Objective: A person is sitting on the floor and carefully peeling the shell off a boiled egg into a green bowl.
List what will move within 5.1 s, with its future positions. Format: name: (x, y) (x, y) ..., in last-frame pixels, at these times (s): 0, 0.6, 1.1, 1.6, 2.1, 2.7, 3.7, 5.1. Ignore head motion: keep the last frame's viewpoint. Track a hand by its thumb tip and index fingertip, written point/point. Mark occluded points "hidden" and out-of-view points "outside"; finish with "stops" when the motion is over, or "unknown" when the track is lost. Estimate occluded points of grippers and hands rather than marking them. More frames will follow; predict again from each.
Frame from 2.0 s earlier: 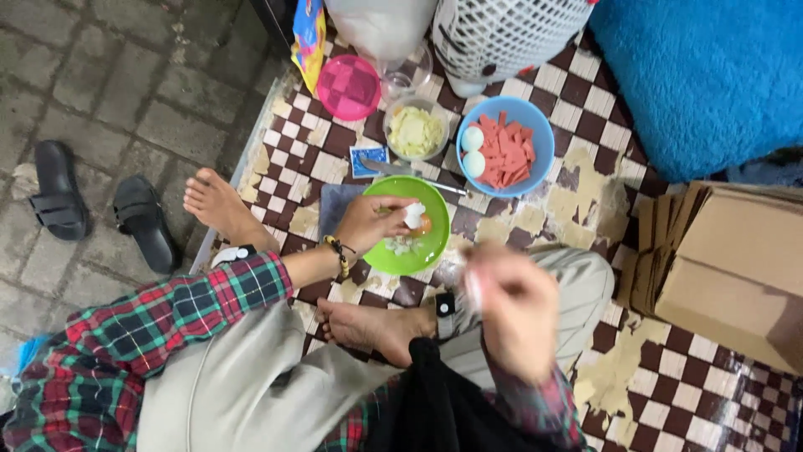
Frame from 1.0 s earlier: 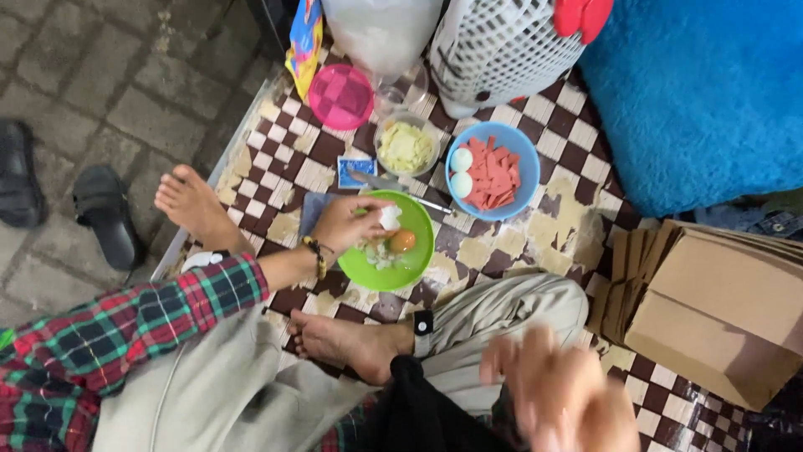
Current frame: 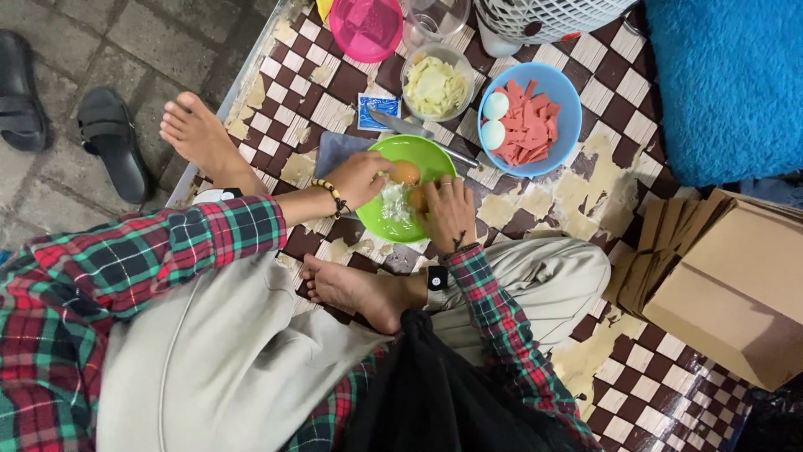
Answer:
brown-shelled boiled egg: (419, 198) (425, 188) (413, 207) (256, 46) (275, 100) (350, 161) hidden (404, 181)
left hand: (384, 176)/(391, 175) (387, 199)/(412, 172) (398, 207)/(419, 183) (274, 62)/(250, 27) (284, 106)/(265, 80) (350, 168)/(352, 151) (345, 166)/(350, 154) (414, 202)/(416, 169)
right hand: (423, 208)/(429, 192) (417, 196)/(434, 167) (414, 200)/(413, 184) (421, 207)/(422, 200) (421, 205)/(422, 183) (431, 205)/(436, 182) (435, 202)/(445, 175) (418, 188)/(422, 178)

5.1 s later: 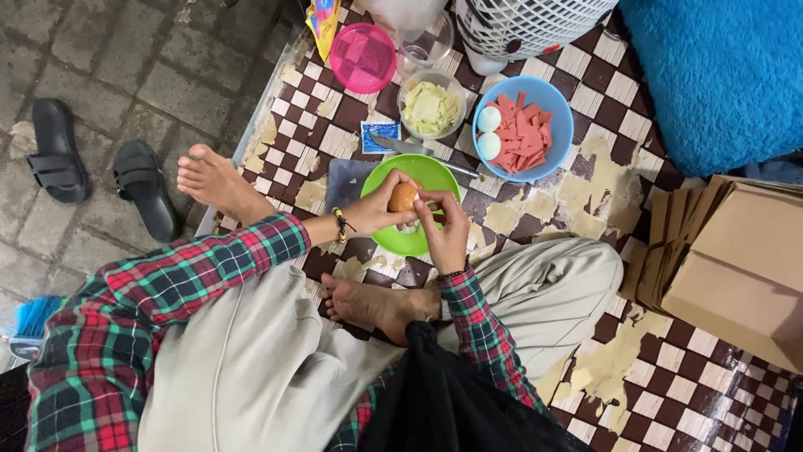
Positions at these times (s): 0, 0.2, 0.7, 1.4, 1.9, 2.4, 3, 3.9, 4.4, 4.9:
right hand: (417, 202)/(420, 193) (426, 199)/(421, 198) (422, 201)/(420, 194) (431, 197)/(432, 199) (415, 202)/(418, 194) (417, 205)/(419, 200) (435, 200)/(431, 199) stops

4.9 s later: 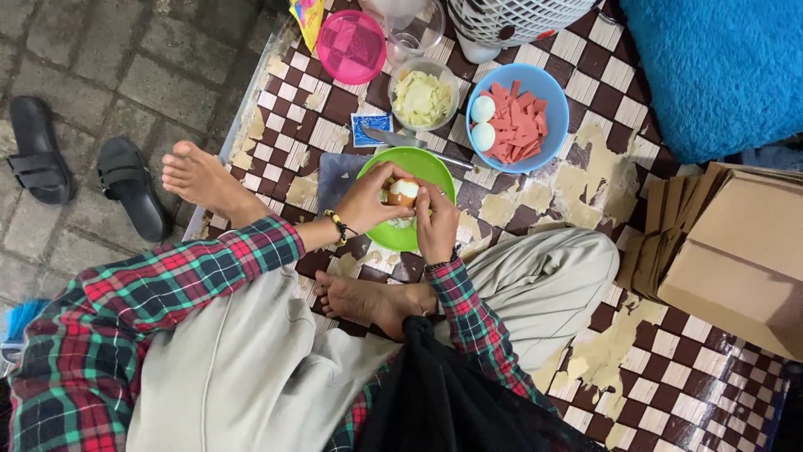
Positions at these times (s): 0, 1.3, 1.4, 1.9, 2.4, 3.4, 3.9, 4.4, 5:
left hand: (413, 212)/(409, 174) (411, 200)/(407, 160) (410, 201)/(406, 161) (409, 200)/(410, 169) (406, 201)/(411, 174) (408, 207)/(411, 172) (379, 207)/(397, 188) (402, 211)/(399, 179) (408, 212)/(401, 177)
right hand: (427, 189)/(414, 179) (429, 188)/(418, 177) (429, 186)/(419, 176) (433, 184)/(421, 176) (430, 183)/(421, 177) (433, 187)/(424, 198) (413, 208)/(405, 204) (410, 198)/(412, 193) (417, 192)/(409, 187)

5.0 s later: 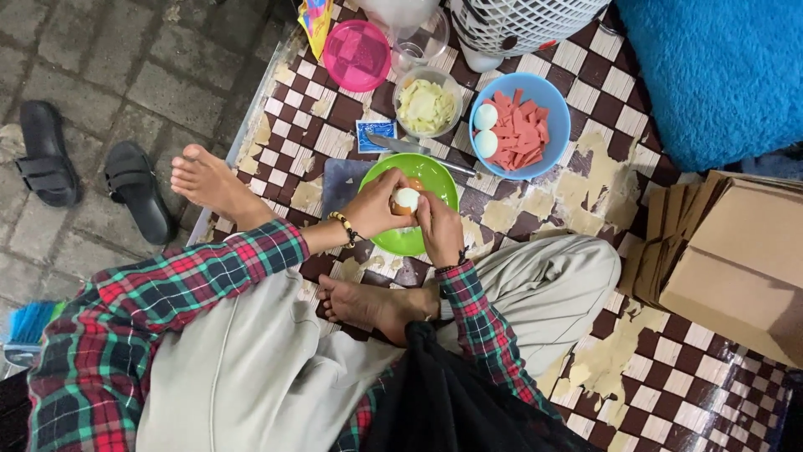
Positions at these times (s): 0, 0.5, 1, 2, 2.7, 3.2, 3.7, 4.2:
brown-shelled boiled egg: (404, 201) (406, 202) (407, 195) (389, 188) (396, 186) (401, 199) (403, 185) (409, 193)
left hand: (413, 219)/(406, 185) (417, 220)/(410, 184) (405, 213)/(414, 177) (392, 211)/(393, 181) (400, 207)/(405, 174) stops
right hand: (423, 199)/(415, 195) (435, 193)/(424, 196) (441, 190)/(433, 200) (408, 194)/(409, 185) (419, 188)/(421, 182) (434, 197)/(431, 203) (439, 190)/(435, 198) (420, 211)/(424, 208)

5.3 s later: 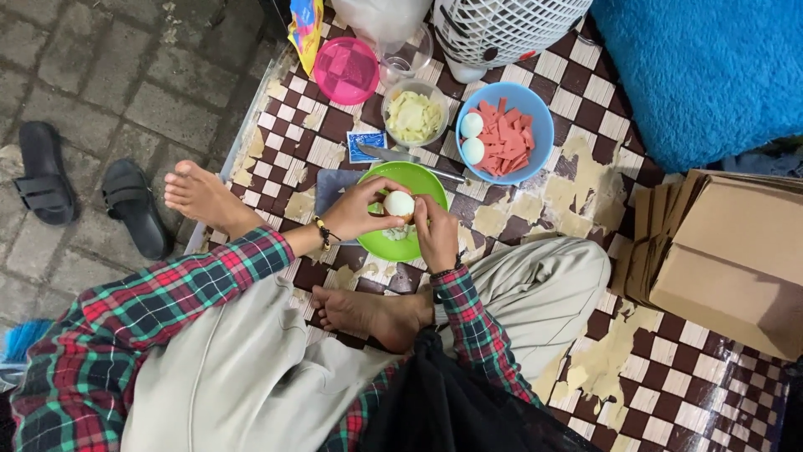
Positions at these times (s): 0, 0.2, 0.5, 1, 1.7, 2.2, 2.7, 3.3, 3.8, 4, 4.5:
brown-shelled boiled egg: (398, 206) (397, 203) (397, 204) (398, 200) (394, 199) (395, 199) (394, 202) (396, 200) (380, 193) (380, 190) (389, 200)
left hand: (403, 222)/(404, 190) (401, 220)/(403, 185) (400, 221)/(404, 188) (400, 220)/(403, 181) (401, 218)/(399, 182) (404, 217)/(402, 179) (400, 219)/(399, 186) (398, 218)/(402, 174) (388, 195)/(387, 171) (387, 189)/(385, 169) (392, 212)/(399, 182)
right hand: (424, 200)/(410, 198) (416, 200)/(406, 201) (419, 199)/(410, 206) (419, 198)/(413, 204) (416, 200)/(414, 197) (418, 198)/(409, 196) (414, 198)/(407, 203) (419, 195)/(411, 201) (413, 215)/(404, 210) (407, 226)/(399, 217) (411, 211)/(408, 200)

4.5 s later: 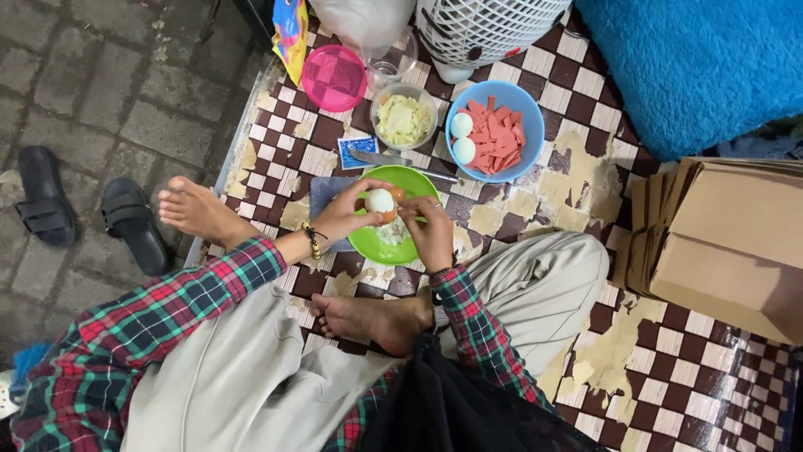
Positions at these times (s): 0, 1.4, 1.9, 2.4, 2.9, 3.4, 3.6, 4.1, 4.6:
right hand: (403, 214)/(400, 203) (413, 201)/(404, 213) (408, 229)/(397, 221) (407, 200)/(399, 191) stops

